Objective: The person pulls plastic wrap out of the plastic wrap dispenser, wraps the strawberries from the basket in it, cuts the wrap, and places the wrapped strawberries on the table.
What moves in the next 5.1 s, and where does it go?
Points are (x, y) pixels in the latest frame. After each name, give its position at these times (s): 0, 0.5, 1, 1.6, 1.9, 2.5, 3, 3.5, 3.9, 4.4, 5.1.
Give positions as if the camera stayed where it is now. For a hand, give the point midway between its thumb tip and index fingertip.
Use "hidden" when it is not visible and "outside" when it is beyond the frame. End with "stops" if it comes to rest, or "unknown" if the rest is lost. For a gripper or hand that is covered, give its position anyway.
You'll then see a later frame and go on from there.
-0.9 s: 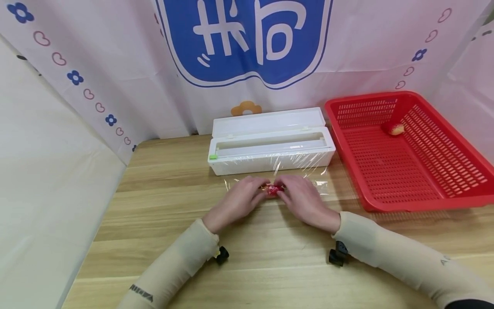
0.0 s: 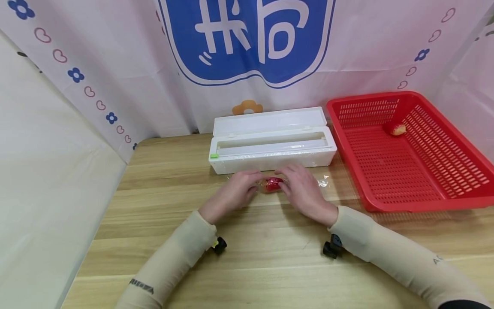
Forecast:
clear plastic wrap sheet: (275, 179) (273, 178) (268, 178) (266, 180) (266, 180) (267, 180) (264, 180) (271, 179) stops
left hand: (259, 183) (257, 181) (246, 178) (216, 164) (217, 164) (215, 166) (215, 166) (214, 166) (214, 166) stops
right hand: (269, 179) (265, 180) (264, 180) (266, 179) (266, 179) (266, 179) (260, 176) (224, 161) (211, 154) (205, 156) (213, 156)

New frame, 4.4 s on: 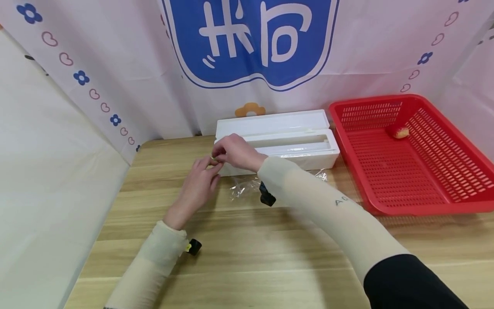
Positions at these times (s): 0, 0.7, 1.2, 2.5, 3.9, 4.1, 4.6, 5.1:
green slide cutter: (220, 158) (222, 158) (247, 156) (307, 150) (332, 149) stops
right hand: (208, 158) (216, 158) (243, 154) (299, 153) (326, 152) (326, 151) (296, 171) (263, 193)

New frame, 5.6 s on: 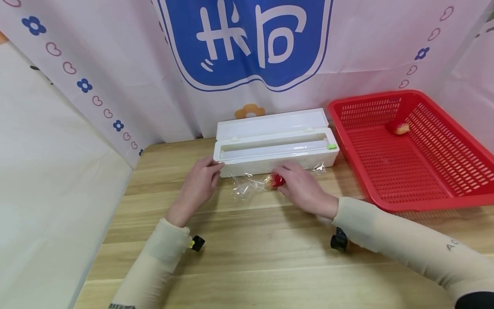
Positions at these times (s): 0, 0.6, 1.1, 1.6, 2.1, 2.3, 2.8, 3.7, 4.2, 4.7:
red and yellow strawberry: (276, 180) (276, 189) (276, 199) (281, 208) (281, 215) (280, 217) (278, 216) (277, 212) (277, 211) (276, 203)
clear plastic wrap sheet: (269, 181) (270, 185) (272, 190) (279, 195) (279, 202) (279, 204) (278, 207) (277, 206) (278, 208) (277, 200)
left hand: (215, 168) (214, 167) (222, 168) (266, 209) (271, 222) (269, 223) (269, 216) (266, 211) (266, 212) (265, 203)
right hand: (268, 180) (266, 190) (267, 200) (270, 208) (272, 208) (271, 212) (272, 215) (273, 208) (273, 209) (270, 206)

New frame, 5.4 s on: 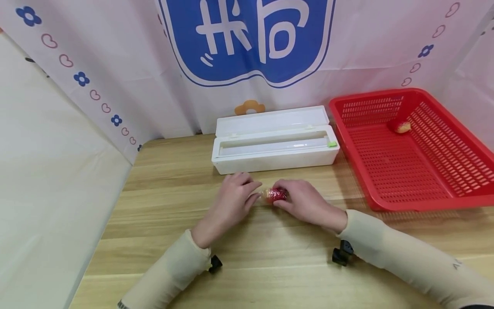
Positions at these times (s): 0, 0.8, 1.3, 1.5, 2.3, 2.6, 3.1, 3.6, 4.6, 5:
clear plastic wrap sheet: (273, 194) (273, 189) (270, 186) (269, 187) (283, 211) (282, 212) (284, 212) (285, 212) (279, 217) (279, 220)
left hand: (255, 190) (257, 184) (265, 186) (264, 184) (263, 189) (263, 189) (266, 192) (265, 193) (263, 188) (264, 187)
right hand: (266, 197) (266, 191) (262, 193) (261, 193) (268, 183) (271, 183) (269, 186) (270, 189) (269, 193) (271, 198)

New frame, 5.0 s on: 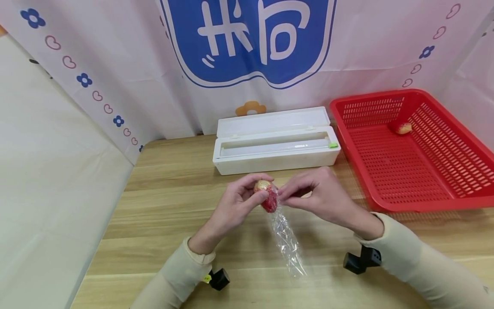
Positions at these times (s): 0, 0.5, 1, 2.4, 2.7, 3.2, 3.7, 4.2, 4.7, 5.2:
clear plastic wrap sheet: (280, 221) (278, 225) (274, 223) (267, 216) (268, 216) (282, 210) (283, 202) (279, 201) stops
left hand: (265, 187) (266, 186) (266, 182) (262, 181) (263, 182) (262, 184) (268, 191) (275, 194) (279, 198) (272, 193)
right hand: (272, 199) (268, 196) (267, 196) (264, 219) (259, 227) (273, 213) (272, 201) stops

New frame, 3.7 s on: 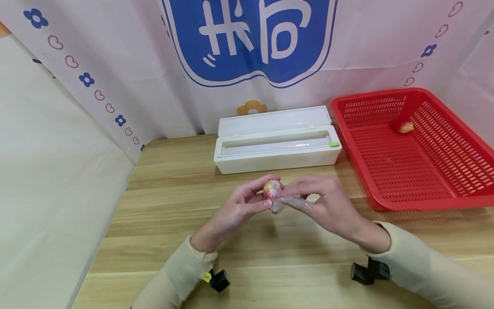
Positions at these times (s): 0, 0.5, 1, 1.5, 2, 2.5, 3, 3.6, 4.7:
clear plastic wrap sheet: (284, 201) (280, 200) (280, 196) (280, 196) (278, 198) (281, 198) (275, 194) (277, 200) (274, 195)
left hand: (270, 190) (276, 193) (280, 197) (274, 192) (277, 195) (275, 199) (274, 191) (278, 199) (275, 196)
right hand: (273, 200) (270, 194) (271, 194) (272, 197) (275, 189) (276, 186) (275, 194) stops

